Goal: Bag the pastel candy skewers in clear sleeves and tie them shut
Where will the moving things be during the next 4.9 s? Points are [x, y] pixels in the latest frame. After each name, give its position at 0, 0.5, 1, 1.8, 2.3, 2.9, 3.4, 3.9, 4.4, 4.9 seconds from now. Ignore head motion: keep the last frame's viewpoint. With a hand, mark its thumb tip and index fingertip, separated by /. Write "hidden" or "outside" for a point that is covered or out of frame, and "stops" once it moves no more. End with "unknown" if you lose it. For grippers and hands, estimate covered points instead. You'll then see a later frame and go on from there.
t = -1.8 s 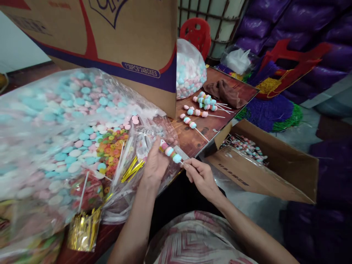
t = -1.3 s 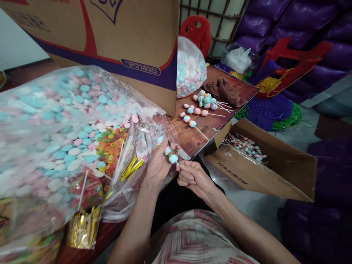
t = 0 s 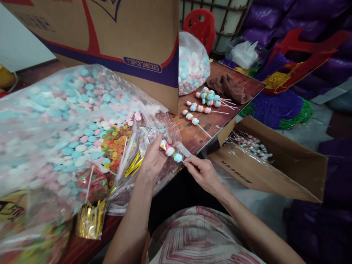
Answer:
pastel candy skewer: [173, 153] [172, 154] [175, 153] [171, 154] [174, 153] [184, 128] [182, 129] [187, 127] [186, 126] [184, 128]
clear printed candy sleeve: [159, 142] [160, 142] [161, 143] [154, 142] [150, 140] [158, 140] [160, 146] stops
left hand: [162, 130]/[166, 137] [163, 133]/[168, 140] [164, 135]/[171, 139] [151, 133]/[156, 134] [141, 131]/[143, 133] [156, 137]/[157, 139] [148, 139]/[148, 142] [144, 140]/[149, 150] [141, 140]/[147, 148] [146, 141]/[142, 143]
right hand: [186, 163]/[184, 169] [184, 165]/[180, 168] [188, 161]/[183, 163] [184, 166]/[179, 164] [191, 163]/[186, 162] [179, 144]/[183, 152] [176, 147]/[183, 155] [178, 145]/[187, 156] [179, 144]/[187, 156] [177, 147]/[186, 158]

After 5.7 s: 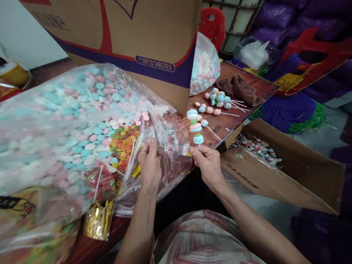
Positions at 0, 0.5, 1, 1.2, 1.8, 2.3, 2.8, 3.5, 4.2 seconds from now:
pastel candy skewer: [196, 129] [190, 133] [191, 128] [196, 127] [202, 135] [192, 127] [195, 128] [197, 154] [198, 154]
clear printed candy sleeve: [172, 147] [168, 146] [168, 146] [170, 146] [168, 148] [169, 147] [169, 147] [165, 143] [163, 143]
left hand: [155, 137]/[156, 143] [164, 143]/[162, 145] [158, 145]/[157, 151] [154, 142]/[155, 147] [152, 140]/[155, 145] [163, 142]/[164, 145] [160, 142]/[162, 145] [157, 138]/[159, 142] [158, 138]/[160, 145]
right hand: [189, 147]/[197, 160] [187, 149]/[196, 161] [186, 145]/[194, 159] [190, 143]/[195, 157] [198, 154]/[199, 163] [188, 146]/[191, 154] [193, 146]/[195, 158] [212, 169]/[206, 168] [213, 165]/[206, 164]

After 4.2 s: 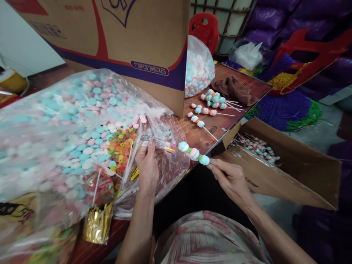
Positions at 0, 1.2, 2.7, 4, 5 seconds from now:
pastel candy skewer: [195, 155] [187, 155] [178, 150] [176, 149] [166, 141]
clear printed candy sleeve: [159, 144] [168, 147] [166, 139] [173, 146] [165, 139]
left hand: [155, 140]/[157, 147] [160, 141]/[165, 145] [162, 128]/[172, 132] [176, 134]/[180, 142] [179, 143]/[187, 146]
right hand: [209, 164]/[203, 164] [203, 166]/[197, 168] [187, 162]/[186, 171] [184, 159]/[190, 174] [178, 164]/[180, 177]

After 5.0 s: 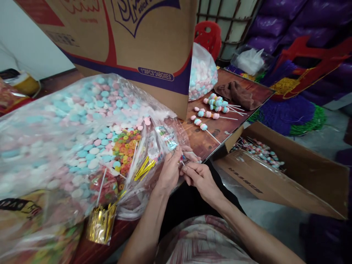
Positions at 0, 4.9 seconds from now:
pastel candy skewer: [171, 143] [217, 152]
clear printed candy sleeve: [169, 141] [216, 154]
right hand: [182, 166]/[183, 179] [222, 151]/[219, 158]

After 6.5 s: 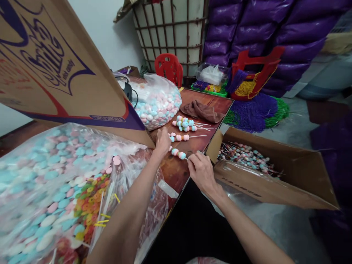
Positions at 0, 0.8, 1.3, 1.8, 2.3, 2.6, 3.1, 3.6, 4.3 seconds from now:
pastel candy skewer: [179, 154] [180, 164] [178, 163] [175, 162] stops
pastel candy skewer: hidden hidden hidden hidden hidden [184, 125] [181, 157] [176, 176] [170, 183]
right hand: [191, 159]/[189, 165] [194, 170]/[192, 176] [191, 169]/[189, 176] [185, 167]/[183, 172] [199, 127]/[197, 129] [196, 128]/[194, 130] [197, 159]/[193, 161] [193, 181]/[188, 183] [186, 190]/[184, 196]

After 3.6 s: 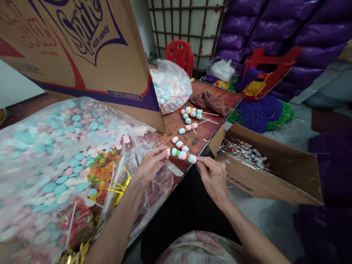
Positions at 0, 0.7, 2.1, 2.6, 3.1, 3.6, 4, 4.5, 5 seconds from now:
pastel candy skewer: [183, 155] [177, 162] [178, 140] stops
brown cloth: [211, 103] [211, 103] [211, 103] [211, 103] [211, 103] [200, 98] [224, 104] [193, 155] [202, 151]
clear plastic bag of sleeves: [132, 185] [132, 185] [139, 188] [129, 190] [123, 182] [156, 134] stops
left hand: [168, 151]/[169, 148] [167, 154]/[171, 150] [134, 161]/[137, 169] [126, 180]/[128, 171] [140, 156]/[143, 154] [162, 130]/[169, 135] [185, 125]/[180, 115] unknown
right hand: [199, 161]/[193, 162] [192, 168]/[188, 173] [174, 167]/[174, 164] [130, 198]/[120, 193] [162, 183]/[161, 188] [206, 100]/[208, 94] [231, 88]/[224, 102] [201, 142]/[189, 145] [199, 152]/[211, 128]

